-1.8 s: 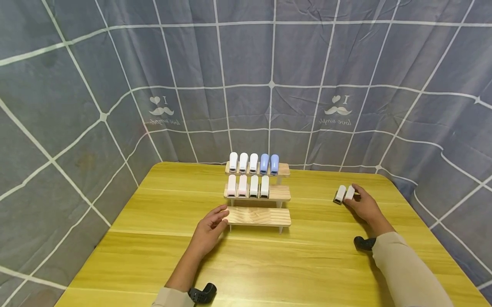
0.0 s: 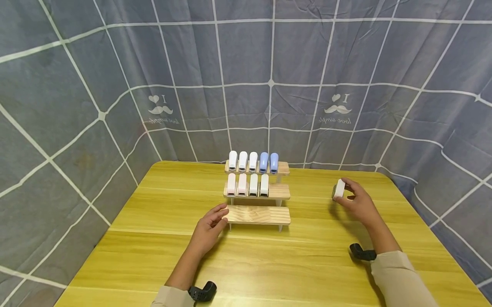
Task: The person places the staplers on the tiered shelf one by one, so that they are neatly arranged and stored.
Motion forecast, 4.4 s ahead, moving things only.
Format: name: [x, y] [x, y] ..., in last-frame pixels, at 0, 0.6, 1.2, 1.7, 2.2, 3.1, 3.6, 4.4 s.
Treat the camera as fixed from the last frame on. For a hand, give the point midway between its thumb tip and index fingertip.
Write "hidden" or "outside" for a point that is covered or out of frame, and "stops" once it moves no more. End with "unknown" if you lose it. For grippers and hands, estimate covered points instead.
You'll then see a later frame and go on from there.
small white stapler: [339, 189] [322, 186] [298, 187] [284, 187] [276, 188] stops
right hand: [337, 187] [319, 184] [294, 186] [280, 187] [272, 187] [272, 185] [272, 185] [280, 186]

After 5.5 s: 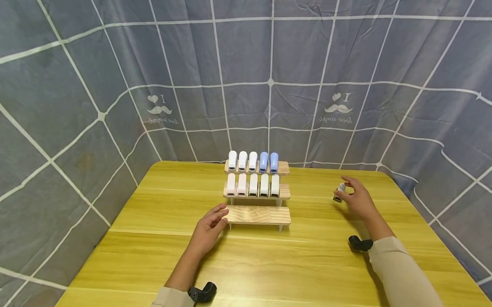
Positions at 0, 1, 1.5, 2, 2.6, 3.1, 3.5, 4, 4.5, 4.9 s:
small white stapler: [340, 193] [340, 191] [340, 191] [338, 190] [336, 189] [326, 188] [315, 187] [299, 185] [289, 185] [287, 186]
right hand: [337, 184] [338, 189] [338, 190] [337, 188] [334, 188] [325, 187] [312, 185] [295, 184] [286, 184] [283, 185]

